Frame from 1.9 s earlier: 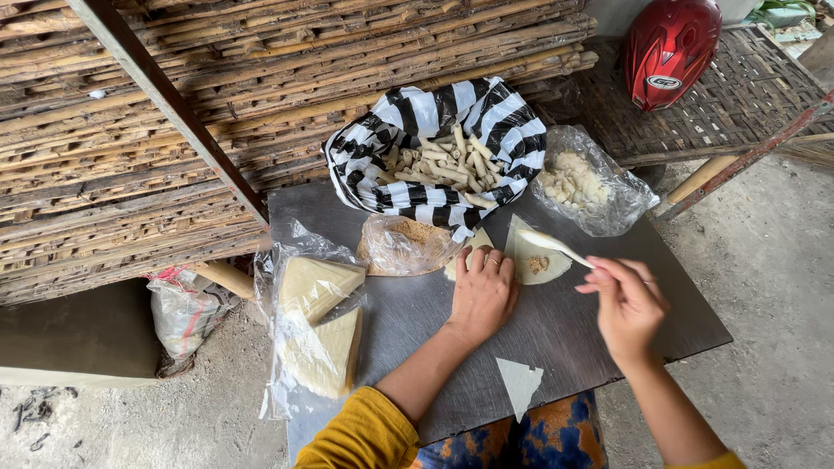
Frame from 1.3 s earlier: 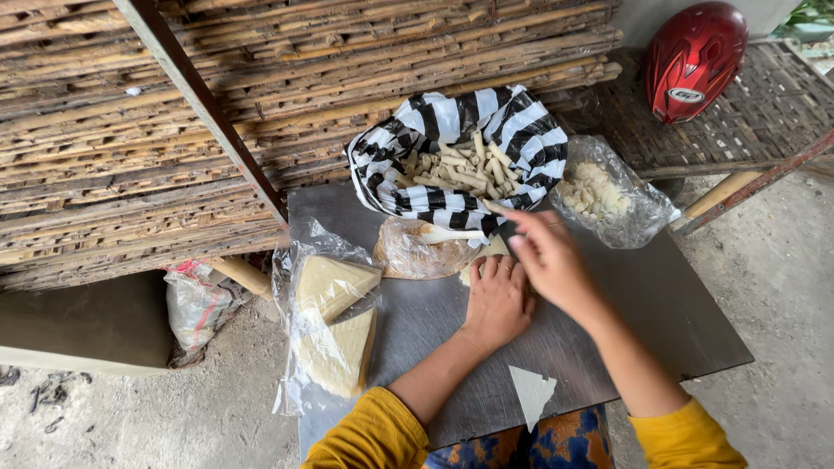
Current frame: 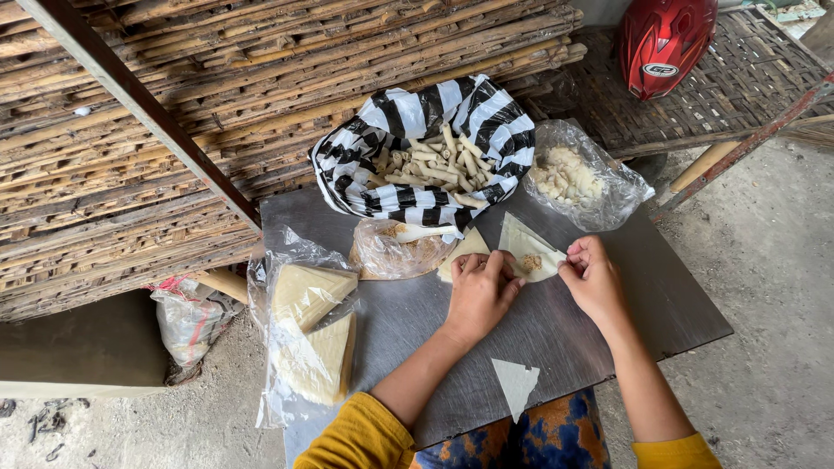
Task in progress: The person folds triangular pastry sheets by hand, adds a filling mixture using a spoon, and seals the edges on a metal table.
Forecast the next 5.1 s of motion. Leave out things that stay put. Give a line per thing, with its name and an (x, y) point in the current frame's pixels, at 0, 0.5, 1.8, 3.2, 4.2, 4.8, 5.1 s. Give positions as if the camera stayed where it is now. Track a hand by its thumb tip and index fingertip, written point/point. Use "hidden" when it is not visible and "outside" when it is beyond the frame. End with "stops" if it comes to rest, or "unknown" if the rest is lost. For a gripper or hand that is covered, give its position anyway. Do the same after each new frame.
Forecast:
triangular pastry sheet with filling: (532, 261) (535, 260) (561, 304) (549, 304) stops
left hand: (522, 282)/(512, 262) (511, 287)/(500, 256) (539, 307)/(517, 291) (530, 336)/(535, 308) (536, 308)/(533, 303) (539, 309)/(533, 304) (539, 305)/(540, 302)
right hand: (560, 261)/(573, 251) (564, 265)/(577, 255) (589, 320)/(607, 313) (554, 334)/(569, 308) (556, 311)/(559, 298) (557, 308)/(560, 305) (554, 303)/(555, 297)

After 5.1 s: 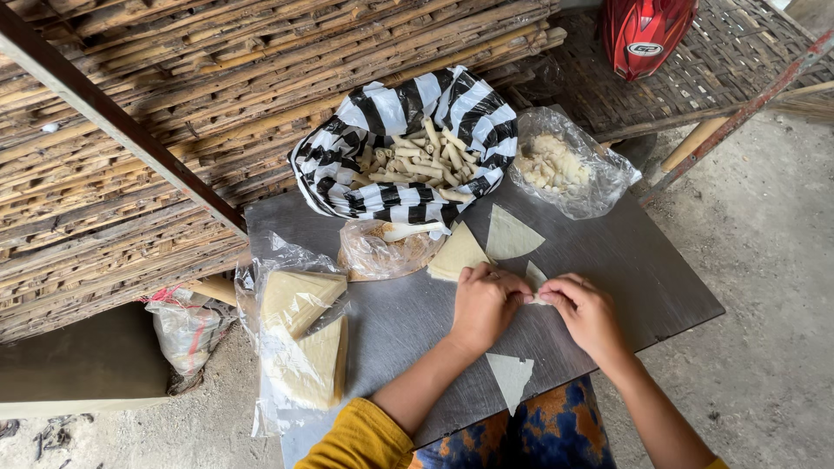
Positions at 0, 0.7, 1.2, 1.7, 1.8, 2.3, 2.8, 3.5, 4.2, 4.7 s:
triangular pastry sheet with filling: (536, 292) (531, 293) (527, 299) (527, 280) (527, 277) (424, 140) hidden hidden hidden hidden
triangular pastry sheet with filling: (509, 236) (509, 236) (509, 236) (509, 236) (509, 236) (509, 236) (509, 236) (523, 192) (523, 252) (517, 255)
left hand: (527, 298)/(528, 295) (524, 303)/(521, 290) (517, 289)/(506, 273) (486, 264)/(476, 246) (490, 267)/(476, 244) (498, 277)/(489, 253) (500, 281)/(490, 256) (500, 277)/(476, 240) (496, 279)/(487, 262) (498, 278)/(487, 259)
right hand: (543, 295)/(544, 288) (545, 304)/(541, 289) (541, 303)/(534, 293) (540, 292)/(529, 254) (535, 284)/(531, 257) (439, 152)/(446, 141) (479, 214)/(477, 205) (526, 199)/(526, 185) (524, 220)/(510, 219) (514, 221)/(501, 217)

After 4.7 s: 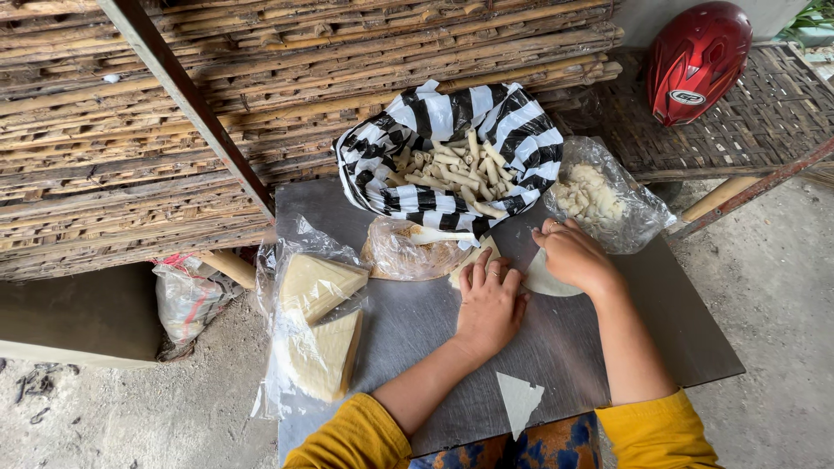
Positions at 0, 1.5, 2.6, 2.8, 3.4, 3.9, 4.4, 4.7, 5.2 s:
white plastic spoon: (442, 236) (442, 236) (442, 236) (436, 241) (444, 231) (462, 235) (579, 286) (580, 299) (574, 301)
triangular pastry sheet with filling: (549, 276) (551, 294) stops
left hand: (526, 296)/(518, 275) (528, 298)/(517, 278) (520, 309)/(520, 276) (528, 309)/(527, 270) (529, 303)/(524, 281) (533, 300)/(521, 274) (532, 299)/(520, 280) (531, 300)/(526, 294) (526, 304)/(521, 286)
right hand: (548, 242)/(535, 236) (558, 251)/(520, 246) (494, 261)/(489, 241) (453, 247)/(453, 232) (460, 234)/(452, 230) (492, 241)/(484, 236) (624, 310)/(615, 300) (619, 327)/(613, 312) (620, 328)/(612, 314)

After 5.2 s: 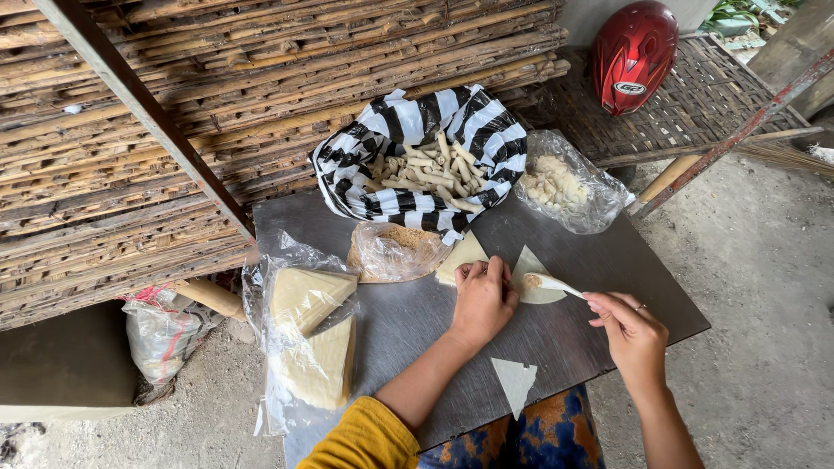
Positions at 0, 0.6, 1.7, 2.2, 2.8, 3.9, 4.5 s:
white plastic spoon: (554, 284) (571, 274) (420, 244) stops
left hand: (511, 292)/(504, 275) (518, 292)/(507, 271) (524, 306)/(521, 271) (520, 296)/(524, 283) (517, 289)/(512, 275) (506, 293)/(513, 285) (514, 272)/(500, 257)
right hand: (599, 303)/(591, 290) (613, 289)/(606, 280) (555, 295)/(570, 288) (535, 298)/(543, 270) (530, 281)/(531, 268) (536, 289)/(530, 279) (557, 306)/(533, 277)

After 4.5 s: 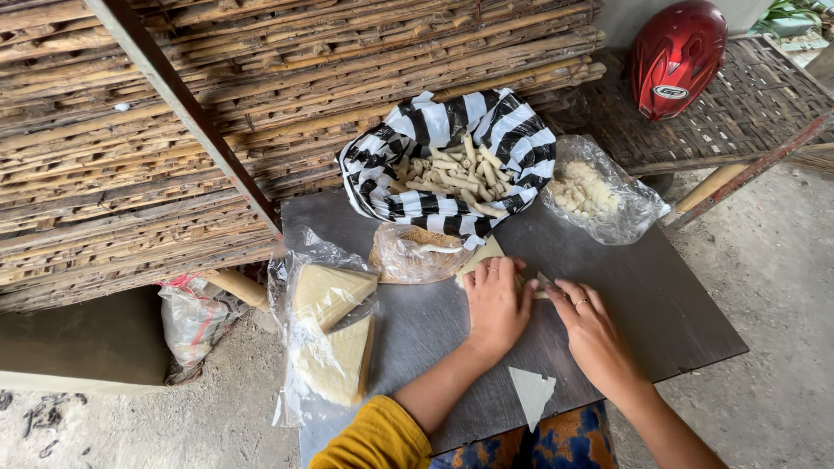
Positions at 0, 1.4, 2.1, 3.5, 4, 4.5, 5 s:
triangular pastry sheet: hidden hidden (509, 242) (530, 221) (549, 243) stops
left hand: (532, 282)/(519, 266) (585, 347)/(567, 344) (533, 285)/(522, 291) (559, 317)/(549, 311) (588, 373)/(561, 360) (582, 351)/(560, 347) (516, 269)/(511, 287)
right hand: (576, 319)/(552, 287) (489, 237)/(488, 231) (525, 232)/(519, 233) (548, 242)/(543, 234) (484, 275)/(487, 265) (481, 280)/(483, 273) (498, 259)/(493, 256)

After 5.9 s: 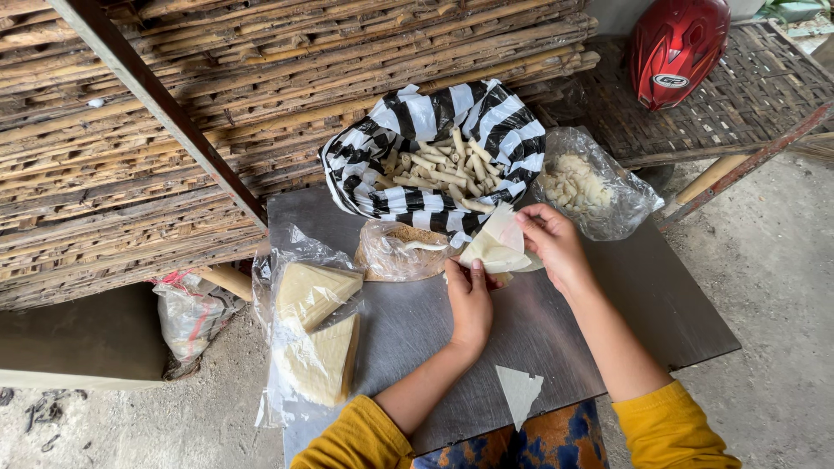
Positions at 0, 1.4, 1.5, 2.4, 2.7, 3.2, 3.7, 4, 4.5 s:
triangular pastry sheet: (506, 228) (552, 301) stops
torn triangular pastry sheet: (519, 392) (519, 392) (519, 392) (544, 327) (547, 325) stops
left hand: (478, 260)/(477, 260) (528, 289)/(517, 270) (530, 296)/(517, 271) (535, 287)/(528, 280) (540, 306)/(525, 279) stops
right hand: (520, 218)/(516, 218) (542, 340)/(553, 294) (549, 341)/(560, 302) (555, 320)/(564, 305) (559, 316)/(567, 301) (618, 210)/(599, 195) (635, 220)/(600, 204) (634, 222)/(602, 208) (585, 303)/(555, 284)

